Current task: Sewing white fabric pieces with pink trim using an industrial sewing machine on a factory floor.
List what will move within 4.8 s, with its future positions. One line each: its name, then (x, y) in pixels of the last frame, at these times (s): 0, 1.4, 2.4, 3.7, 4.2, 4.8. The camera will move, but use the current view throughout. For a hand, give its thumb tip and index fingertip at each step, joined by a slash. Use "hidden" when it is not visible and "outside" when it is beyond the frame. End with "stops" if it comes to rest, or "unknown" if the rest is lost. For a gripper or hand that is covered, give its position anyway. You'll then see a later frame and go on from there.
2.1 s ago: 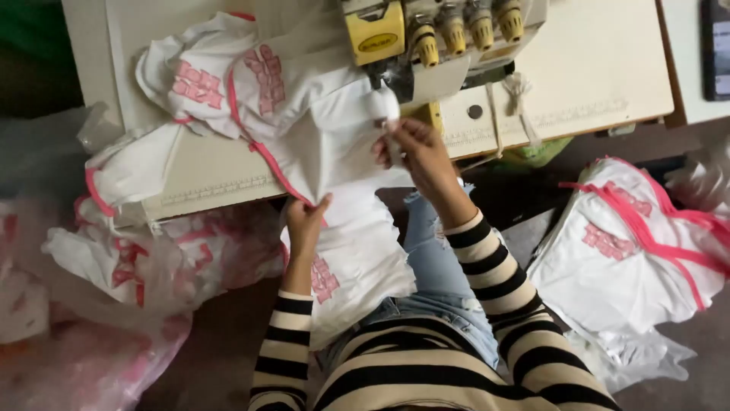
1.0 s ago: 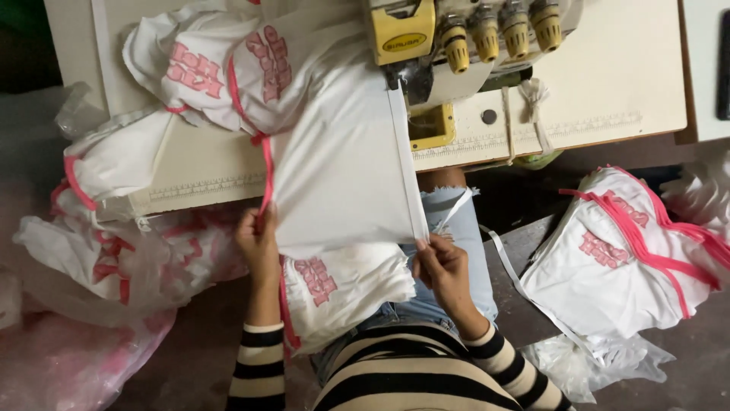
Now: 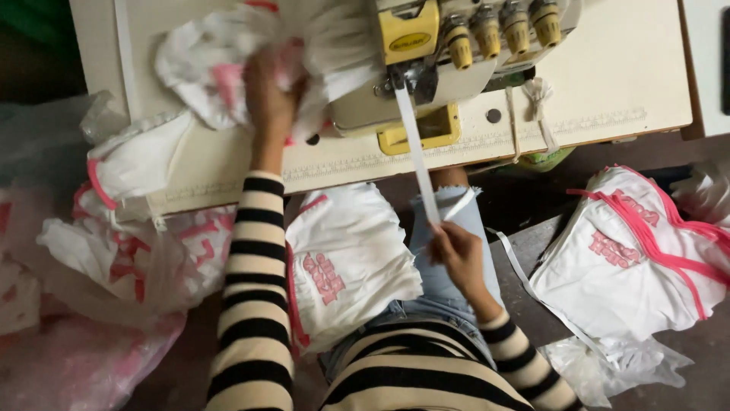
white fabric piece with pink trim: (314, 63) (243, 78) stops
white fabric piece with pink trim: (348, 263) (276, 232) (365, 201) (333, 159) (327, 114) (329, 121)
white elastic tape: (417, 154) (426, 148) (407, 168) (413, 163) (407, 121) (412, 167)
left hand: (308, 78)/(269, 46) (173, 143)/(166, 145) (392, 115)/(393, 99) (226, 175)/(224, 186) (179, 128)/(164, 116) (308, 202)/(303, 201)
right hand: (434, 228)/(426, 234) (370, 269)/(365, 255) (414, 228)/(403, 226) (427, 231)/(422, 211) (411, 166)/(413, 145) (424, 242)/(418, 261)

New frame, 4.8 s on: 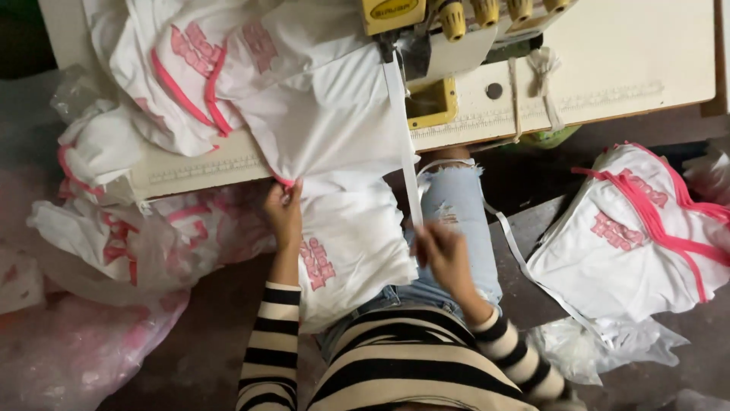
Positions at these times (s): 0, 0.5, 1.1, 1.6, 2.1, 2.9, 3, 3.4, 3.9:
white fabric piece with pink trim: (188, 69) (188, 69) (188, 69) (188, 69) (140, 103) (160, 101) stops
white fabric piece with pink trim: (319, 97) (323, 112) (308, 105) (258, 53) (248, 76) stops
white fabric piece with pink trim: (348, 251) (348, 251) (348, 251) (348, 251) (348, 251) (344, 247) (341, 245) (342, 250) (321, 199)
white elastic tape: (405, 148) (405, 133) (401, 125) (392, 95) (411, 118) stops
left hand: (301, 183)/(296, 182) (290, 200)/(285, 203) (236, 141)/(236, 158) (152, 37)/(161, 69) (201, 113)/(132, 105) (337, 191)/(335, 172) (341, 188)/(339, 172) (344, 185)/(341, 178) (348, 57)/(351, 64)
right hand: (417, 228)/(411, 247) (414, 195)/(411, 203) (413, 179)/(407, 169) (393, 126)/(387, 134) (482, 211)/(489, 194) (383, 279)/(374, 278) (389, 274)/(380, 271) (364, 236)/(366, 185) (405, 254)/(400, 237)

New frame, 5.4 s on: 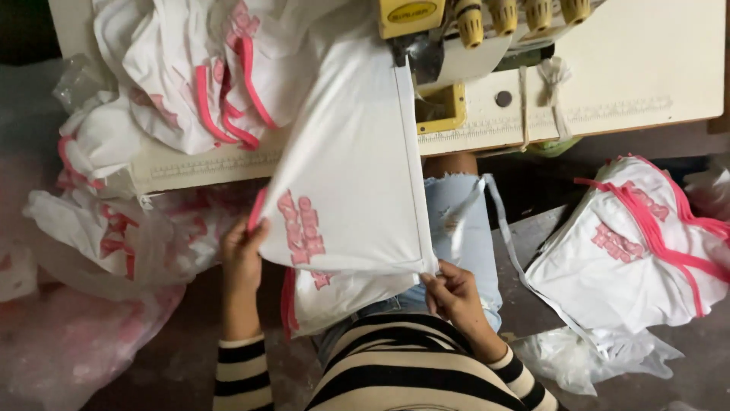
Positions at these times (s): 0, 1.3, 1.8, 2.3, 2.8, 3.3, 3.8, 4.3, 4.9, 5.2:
white fabric piece with pink trim: (348, 177) (321, 97) (320, 108) (332, 108) (335, 130) (318, 113) (251, 50) (214, 86) (221, 55) (221, 55)
white fabric piece with pink trim: (342, 299) (342, 299) (342, 299) (342, 299) (342, 299) (342, 299) (342, 299) (342, 299) (349, 244) (344, 245)
white elastic tape: (415, 166) (410, 121) (428, 110) (405, 159) (414, 160) (411, 131) (400, 107) (430, 137) (418, 146) (426, 142)
left hand: (270, 218)/(269, 216) (233, 149)/(230, 146) (313, 188)/(306, 193) (306, 180)/(299, 193) (286, 224)/(284, 233) (244, 149)/(243, 165) (163, 36)/(165, 70) (178, 87)/(98, 95) (360, 203)/(362, 200) (361, 199)/(365, 192)
right hand: (424, 275)/(418, 281) (419, 189)/(421, 165) (423, 124)/(426, 128) (407, 242)/(403, 256) (424, 251)/(419, 257) (419, 193)/(413, 182) (407, 144)/(390, 150) (476, 251)/(491, 237) (458, 239)/(450, 229) (368, 204)/(360, 182)

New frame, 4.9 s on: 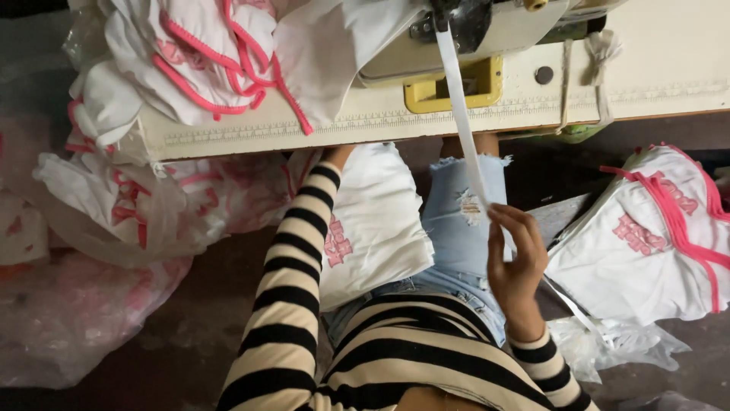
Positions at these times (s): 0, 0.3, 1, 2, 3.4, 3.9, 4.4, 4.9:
white fabric piece with pink trim: (371, 223) (370, 224) (314, 177) (392, 181) (333, 84) (344, 59) (360, 86) (355, 76)
white elastic tape: (462, 120) (474, 115) (474, 115) (447, 125) (447, 106) (448, 144) (442, 134) (449, 109)
left hand: (381, 180)/(383, 178) (383, 176)/(387, 169) (198, 43)/(214, 24) (435, 69)/(437, 46) (219, 77)/(216, 82) (228, 153)/(236, 142) (304, 180)/(294, 178) (250, 94)/(250, 112)
right hand: (493, 222)/(486, 211) (394, 181)/(388, 158) (386, 260)/(389, 257) (454, 212)/(441, 206) (449, 170)/(447, 147) (459, 246)/(449, 247) (449, 219)/(439, 226) (452, 178)/(450, 166)

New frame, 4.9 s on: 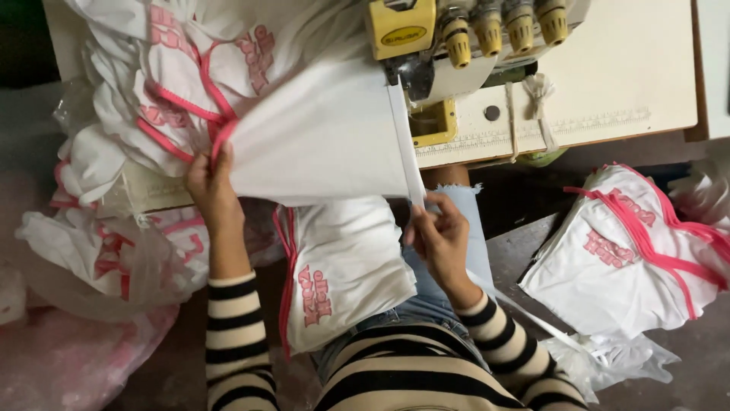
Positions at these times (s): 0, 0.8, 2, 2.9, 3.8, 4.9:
white fabric piece with pink trim: (319, 126) (282, 57) (263, 89) (263, 89) (263, 89) hidden
white fabric piece with pink trim: (344, 272) (344, 272) (327, 245) (360, 217) (351, 171) (295, 112)
white elastic tape: (406, 148) (414, 161) (413, 151) (422, 124) (402, 159) (399, 131)
left hand: (227, 146)/(228, 161) (214, 67)/(191, 47) (299, 181)/(291, 186) (383, 116)/(387, 99) (300, 228)/(292, 238) (158, 111)/(149, 101)
right hand: (417, 208)/(415, 197) (438, 245)/(429, 246) (368, 303)/(365, 278) (454, 163)/(438, 169) (412, 243)/(412, 259) (409, 172)/(411, 154)

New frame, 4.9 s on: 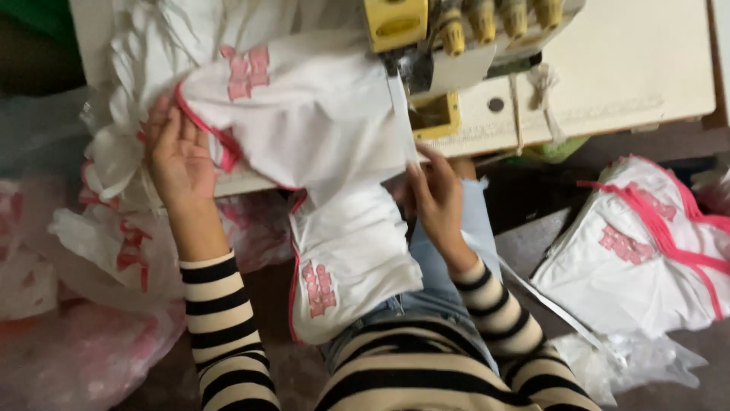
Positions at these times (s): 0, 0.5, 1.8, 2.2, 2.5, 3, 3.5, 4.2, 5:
white fabric piece with pink trim: (302, 108) (321, 112) (275, 76) (248, 64) (260, 108) stops
white fabric piece with pink trim: (351, 260) (351, 260) (351, 260) (351, 260) (351, 260) (349, 252) (346, 245) (307, 214) (283, 157)
white elastic tape: (404, 126) (407, 129) (406, 134) (461, 167) (425, 176) (450, 153) (438, 145) (428, 129) (416, 162)
left hand: (174, 109)/(166, 100) (346, 203)/(320, 175) (192, 72)/(185, 81) (193, 93)/(120, 63) (359, 201)/(361, 204) (366, 181)/(365, 184) (366, 179)/(365, 181) (365, 81)/(361, 74) (338, 133)/(343, 120)
right hand: (413, 164)/(415, 147) (406, 164)/(401, 177) (416, 181)/(407, 183) (531, 304)/(530, 309) (464, 281)/(447, 279) (504, 254)/(501, 241) (387, 234)/(389, 213) (438, 185)/(433, 157) (426, 255)/(416, 259)

